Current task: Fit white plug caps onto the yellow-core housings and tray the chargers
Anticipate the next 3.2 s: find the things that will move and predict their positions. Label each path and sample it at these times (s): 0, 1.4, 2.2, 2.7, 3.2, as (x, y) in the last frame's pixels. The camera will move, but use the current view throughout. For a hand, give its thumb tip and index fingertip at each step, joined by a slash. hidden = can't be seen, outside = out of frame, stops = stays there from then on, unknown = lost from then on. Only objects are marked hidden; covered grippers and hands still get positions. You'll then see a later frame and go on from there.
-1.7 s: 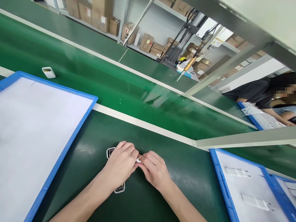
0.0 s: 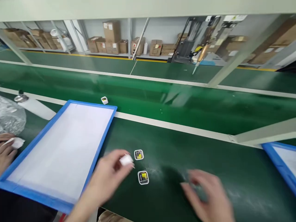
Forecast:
white plug cap: (126, 160) (146, 159) (193, 162) outside hidden
white yellow-core housing: (139, 155) (148, 164) (184, 159) outside hidden
left hand: (125, 159)/(123, 153) (143, 163)/(142, 162) (145, 164)/(143, 154) (142, 163)/(141, 161) (142, 152)/(144, 157)

